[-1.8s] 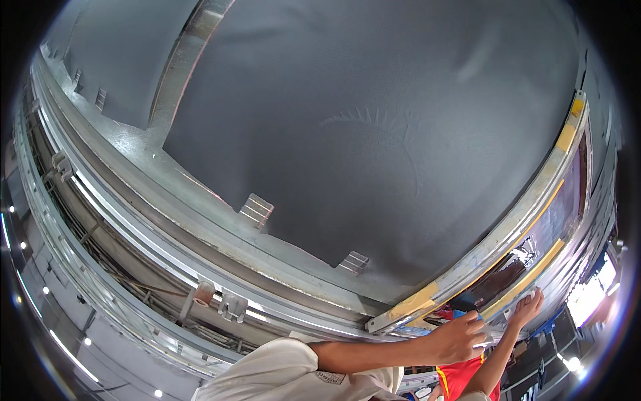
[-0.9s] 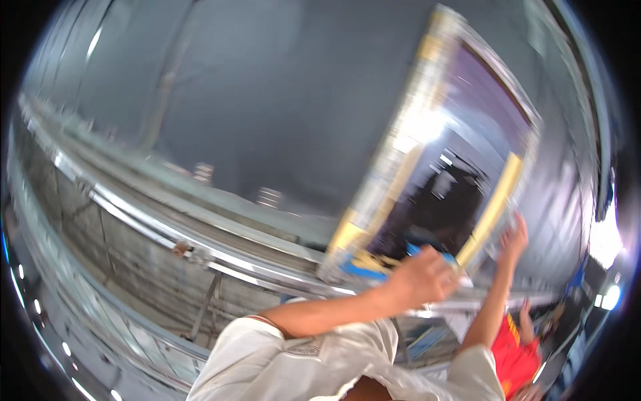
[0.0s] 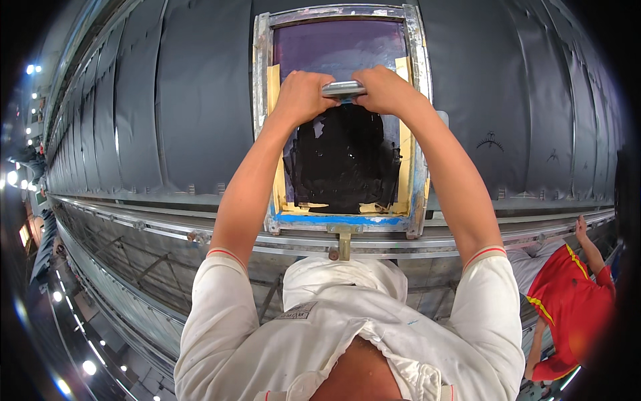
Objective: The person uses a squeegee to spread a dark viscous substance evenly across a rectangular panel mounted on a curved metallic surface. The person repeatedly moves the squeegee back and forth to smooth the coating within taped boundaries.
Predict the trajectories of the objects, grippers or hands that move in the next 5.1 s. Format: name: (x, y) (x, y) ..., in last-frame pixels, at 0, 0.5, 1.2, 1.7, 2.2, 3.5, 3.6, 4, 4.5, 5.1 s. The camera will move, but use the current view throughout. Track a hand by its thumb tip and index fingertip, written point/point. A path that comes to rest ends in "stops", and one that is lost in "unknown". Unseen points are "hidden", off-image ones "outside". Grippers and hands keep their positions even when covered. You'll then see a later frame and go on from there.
metal screen-printing frame with purple mesh: (343, 118) (343, 118) (343, 118) (341, 113) (343, 121) (281, 124) (281, 124) (281, 124) (281, 124) (296, 120)
metal-handled squeegee with blue blade: (343, 90) (333, 157) (317, 170) (335, 185) (331, 222) (265, 96) (266, 96) (269, 159) (273, 122) (275, 194)
left hand: (335, 102)/(331, 93) (324, 163)/(320, 157) (304, 173)/(305, 169) (327, 188)/(329, 182) (316, 226)/(326, 216) (259, 110)/(253, 103) (260, 108)/(254, 100) (257, 163)/(254, 159) (264, 131)/(260, 126) (262, 199)/(265, 186)
right hand: (353, 100)/(361, 89) (350, 166)/(351, 154) (330, 179)/(329, 163) (436, 113)/(441, 117) (441, 119)/(442, 121) (276, 106)/(285, 93) (280, 105)/(284, 94) (283, 166)/(283, 156) (283, 131)/(285, 121) (383, 102)/(390, 104)

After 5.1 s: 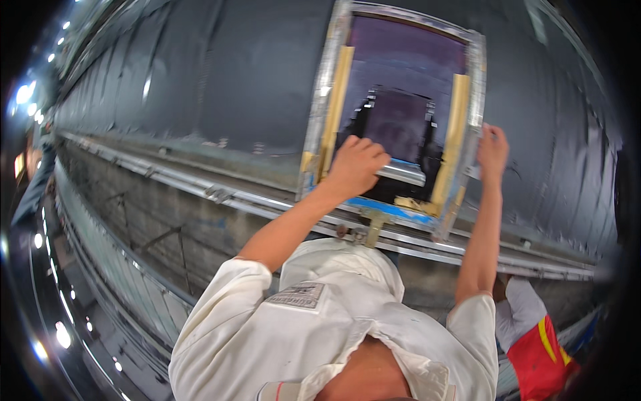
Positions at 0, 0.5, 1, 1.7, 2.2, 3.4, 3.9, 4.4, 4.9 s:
metal screen-printing frame with purple mesh: (399, 112) (388, 109) (401, 112) (414, 117) (414, 117) (402, 127) (393, 129) (399, 107) (394, 97)
metal-handled squeegee with blue blade: (393, 171) (364, 155) (389, 141) (406, 165) (413, 96) (393, 188) (367, 222) (397, 114) (402, 81)
left hand: (372, 174)/(386, 162) (359, 159)/(363, 151) (384, 149)/(384, 139) (388, 162)/(394, 158) (403, 105)/(401, 94) (378, 197)/(394, 183) (356, 220)/(370, 213) (385, 119)/(393, 108) (396, 88)/(392, 78)
right hand: (483, 127)/(483, 129) (456, 118)/(455, 119) (469, 129)/(469, 131) (418, 172)/(420, 163) (422, 111)/(425, 103) (477, 136)/(476, 138) (472, 134)/(472, 136) (470, 121)/(476, 122) (412, 93)/(416, 86)

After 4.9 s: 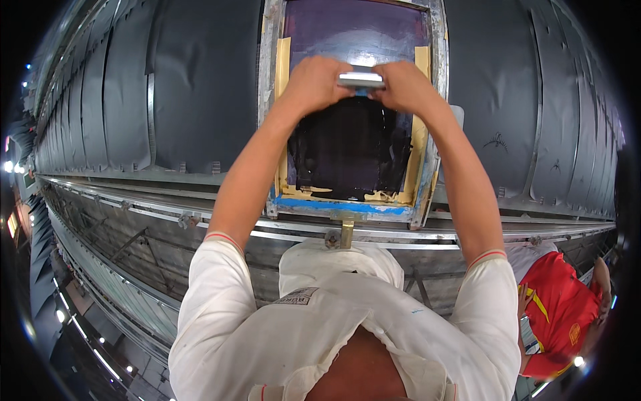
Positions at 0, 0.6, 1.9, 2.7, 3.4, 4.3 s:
metal screen-printing frame with purple mesh: (353, 104) (353, 104) (370, 116) (361, 139) (353, 133) (353, 133)
metal-handled squeegee with blue blade: (359, 81) (355, 72) (360, 202) (360, 155) (357, 180) (359, 182)
left hand: (352, 92)/(345, 80) (348, 82)/(342, 72) (344, 210)/(360, 199) (355, 164)/(349, 157) (346, 188)/(342, 182) (349, 183)/(343, 178)
right hand: (373, 93)/(377, 83) (370, 85)/(373, 75) (469, 120)/(465, 121) (435, 127)/(439, 120) (370, 186)/(372, 177) (374, 184)/(379, 165)

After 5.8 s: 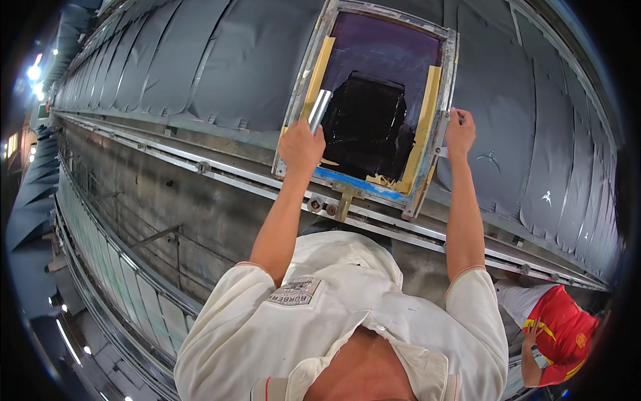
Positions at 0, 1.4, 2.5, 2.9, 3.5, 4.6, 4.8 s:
metal screen-printing frame with purple mesh: (371, 105) (388, 119) (393, 114) (362, 86) (385, 90) (388, 97) (388, 97)
metal-handled squeegee with blue blade: (314, 118) (401, 99) (388, 143) (342, 147) (376, 120) (398, 73) (397, 114)
left hand: (319, 129)/(307, 130) (390, 103)/(386, 96) (369, 144)/(385, 137) (325, 157)/(340, 139) (370, 124)/(365, 114) (385, 82)/(380, 74) (384, 118)/(381, 111)
right hand: (452, 109)/(452, 112) (411, 113)/(416, 107) (476, 128)/(475, 134) (452, 104)/(451, 107) (459, 91)/(465, 90) (408, 91)/(411, 83) (409, 126)/(411, 117)

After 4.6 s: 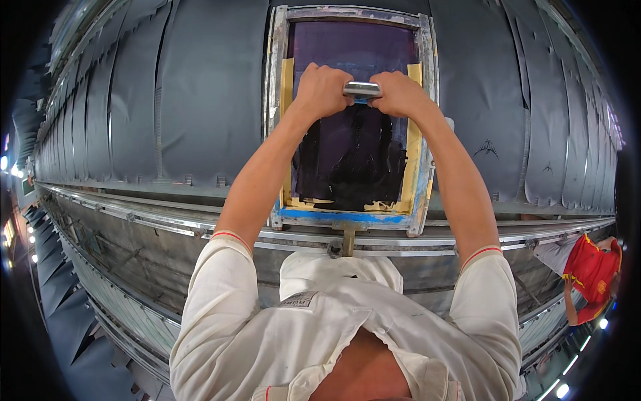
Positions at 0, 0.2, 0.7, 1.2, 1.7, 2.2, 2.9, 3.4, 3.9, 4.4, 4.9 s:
metal screen-printing frame with purple mesh: (352, 116) (352, 116) (349, 113) (355, 116) (346, 121) (339, 117) (339, 117) (339, 117) (339, 117) (346, 115) (320, 120)
metal-handled squeegee with blue blade: (361, 90) (365, 131) (350, 97) (353, 188) (336, 205) (337, 126) (344, 160) (346, 88) (343, 159) (350, 127) (314, 179)
left hand: (349, 101)/(342, 95) (353, 138)/(349, 132) (340, 108)/(336, 99) (337, 196)/(351, 183) (324, 211)/(333, 200) (325, 131)/(331, 121) (331, 162)/(330, 154) (337, 99)/(332, 88) (331, 165)/(331, 157) (333, 137)/(348, 125) (300, 184)/(310, 171)
right hand: (373, 105)/(375, 97) (379, 140)/(380, 131) (441, 106)/(444, 108) (445, 116)/(442, 119) (430, 107)/(428, 110) (422, 109)/(427, 110) (354, 165)/(360, 157) (359, 98)/(362, 91) (356, 158)/(364, 137) (436, 104)/(438, 110) (401, 108)/(403, 110)

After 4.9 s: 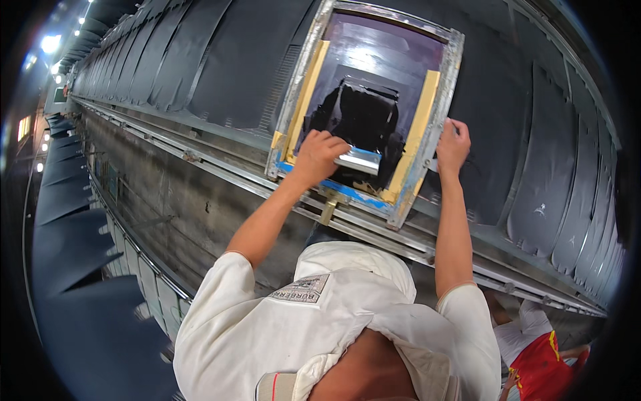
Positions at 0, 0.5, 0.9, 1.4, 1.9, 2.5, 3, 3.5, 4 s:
metal screen-printing frame with purple mesh: (369, 106) (388, 113) (387, 112) (387, 112) (387, 112) (387, 112) (380, 108) (387, 105) (360, 96)
metal-handled squeegee with blue blade: (350, 157) (374, 149) (400, 90) (381, 153) (403, 89) (374, 161) (389, 89) (360, 164) (337, 148)
left hand: (335, 159)/(349, 149) (365, 152)/(368, 143) (387, 94)/(390, 83) (367, 150)/(370, 143) (391, 94)/(392, 84) (360, 165)/(370, 156) (379, 97)/(383, 87) (341, 168)/(357, 156) (323, 150)/(335, 140)
right hand: (448, 121)/(449, 123) (463, 127)/(464, 130) (408, 101)/(414, 95) (390, 160)/(396, 154) (411, 103)/(415, 97) (436, 137)/(446, 128) (461, 127)/(459, 129) (465, 128)/(461, 128) (432, 114)/(433, 114)

